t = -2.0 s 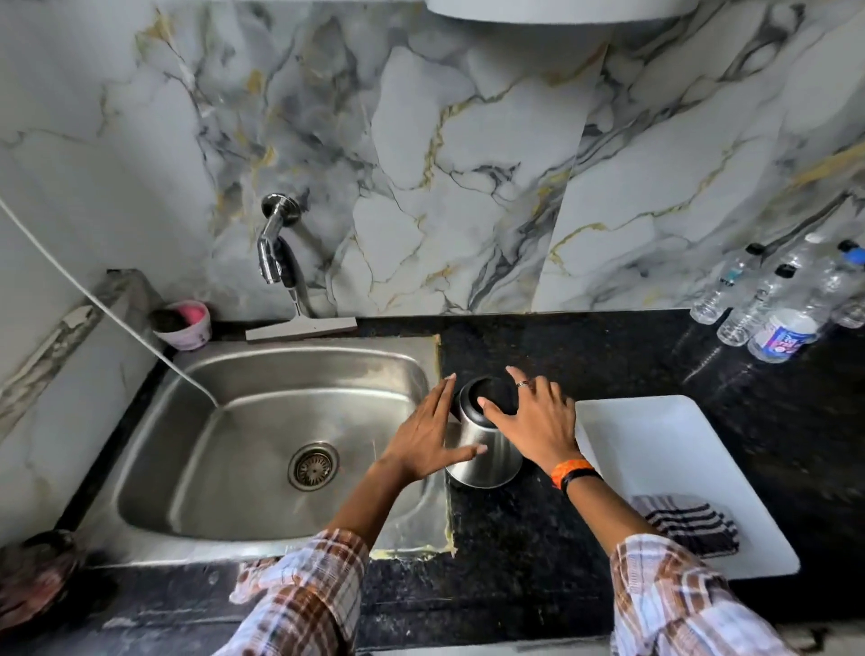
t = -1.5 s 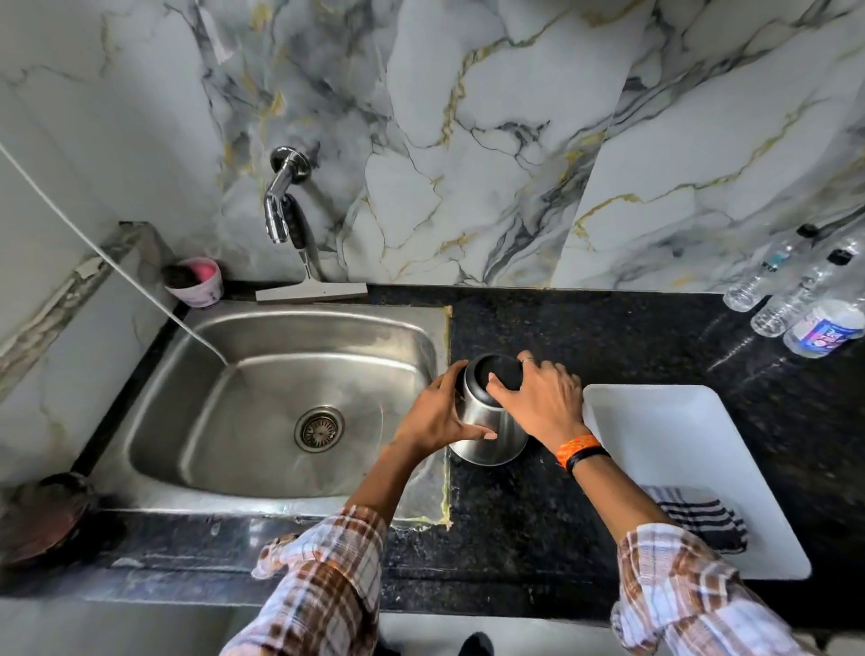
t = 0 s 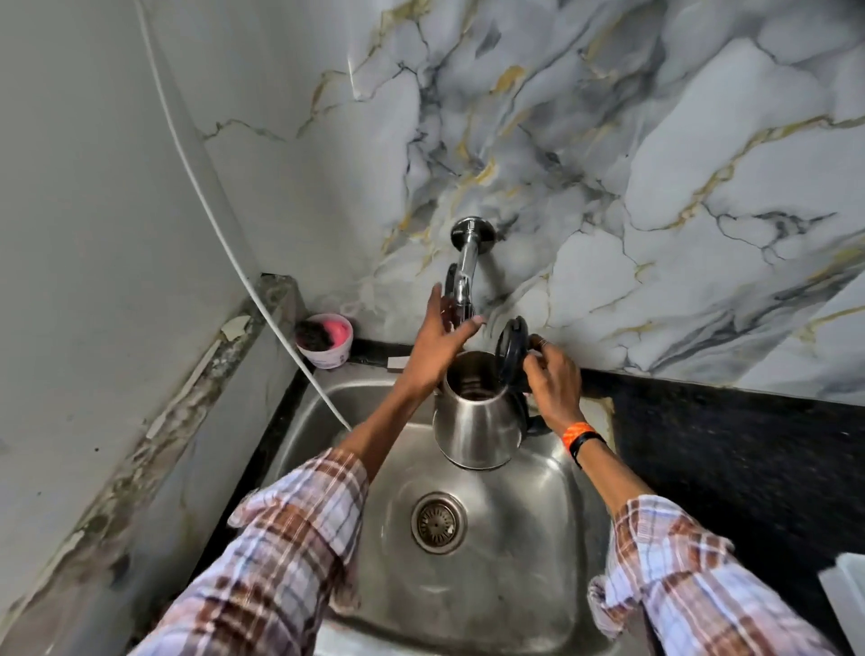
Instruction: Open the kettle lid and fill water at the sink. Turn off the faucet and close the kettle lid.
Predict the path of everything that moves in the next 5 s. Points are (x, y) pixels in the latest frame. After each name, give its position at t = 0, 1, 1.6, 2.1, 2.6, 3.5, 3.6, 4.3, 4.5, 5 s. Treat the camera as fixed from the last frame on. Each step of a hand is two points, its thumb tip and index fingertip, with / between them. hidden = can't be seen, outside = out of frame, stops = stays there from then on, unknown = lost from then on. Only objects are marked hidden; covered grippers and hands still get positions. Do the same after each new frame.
steel kettle with black lid and handle: (478, 413) (469, 402) (470, 404) (470, 405) (471, 401) (519, 431) (549, 458) (788, 621) (815, 642) (801, 639)
left hand: (481, 317)/(452, 285) (455, 311)/(462, 319) (443, 320)/(456, 331) (441, 328)/(457, 337) (461, 315)/(468, 318) (519, 394)/(494, 370) (563, 455)/(522, 398) outside/(738, 531) outside/(760, 549) outside/(746, 546)
right hand: (527, 354)/(522, 362) (516, 342)/(511, 346) (521, 346)/(515, 350) (522, 348)/(515, 352) (524, 345)/(519, 358) (591, 381)/(578, 384) (630, 409)/(611, 405) outside outside (845, 612)/(857, 567)

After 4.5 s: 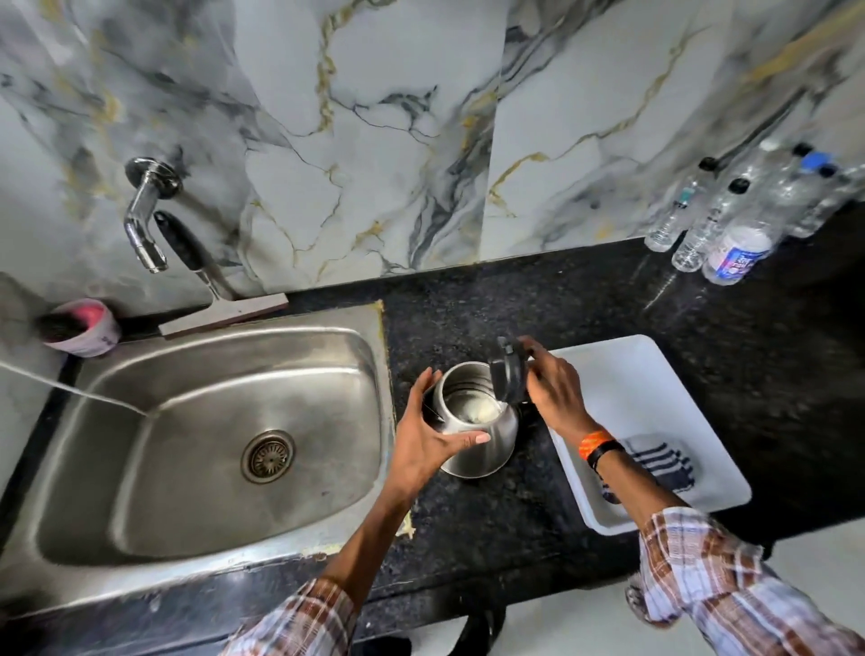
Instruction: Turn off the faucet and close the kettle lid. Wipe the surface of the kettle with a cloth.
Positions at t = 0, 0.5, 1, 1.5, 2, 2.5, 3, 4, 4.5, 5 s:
dark blue and white striped cloth: (653, 468) (653, 468) (653, 468) (628, 480) (597, 450) (422, 434) (451, 433) (441, 399) (454, 393) (477, 380)
left hand: (491, 441)/(432, 371) (486, 441)/(426, 373) (565, 461)/(526, 385) (625, 507)/(630, 438) (593, 471)/(585, 413) (432, 453)/(401, 425) (440, 434)/(406, 415) (427, 386)/(443, 374) (449, 373)/(463, 370) (461, 360)/(483, 358)
right hand: (525, 361)/(511, 341) (472, 391)/(484, 358) (544, 401)/(560, 355) (641, 479)/(649, 444) (604, 417)/(595, 424) (487, 356)/(478, 358) (491, 362)/(476, 355) (482, 367)/(474, 356) (460, 405)/(467, 353) (459, 405)/(463, 351)

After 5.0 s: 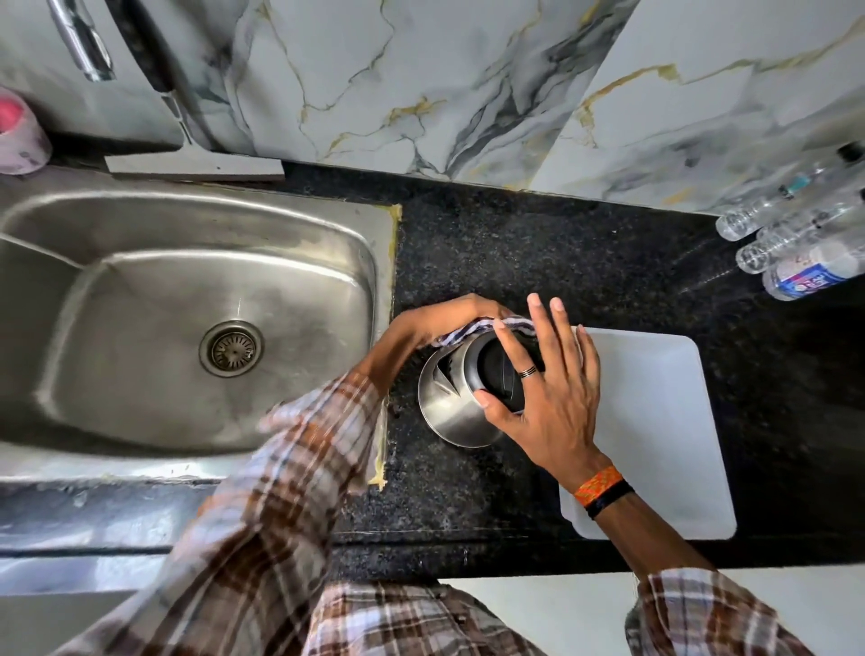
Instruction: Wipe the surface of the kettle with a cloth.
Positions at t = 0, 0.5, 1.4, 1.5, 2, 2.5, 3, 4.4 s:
dark blue and white striped cloth: (482, 327) (461, 409) (469, 450) (471, 451) (525, 421) (535, 417) (524, 436) (634, 470)
left hand: (489, 319)/(515, 322) (477, 419)/(421, 386) (468, 443)/(411, 406) (442, 425)/(409, 388) (522, 361)/(544, 339) (525, 361)/(543, 341) (481, 449)/(491, 411) (601, 492)/(614, 451)
right hand: (482, 382)/(503, 317) (497, 380)/(498, 324) (469, 485)/(484, 471) (464, 465)/(483, 457) (491, 435)/(520, 414) (521, 417)/(550, 399) (531, 453)/(562, 411) (644, 485)/(657, 444)

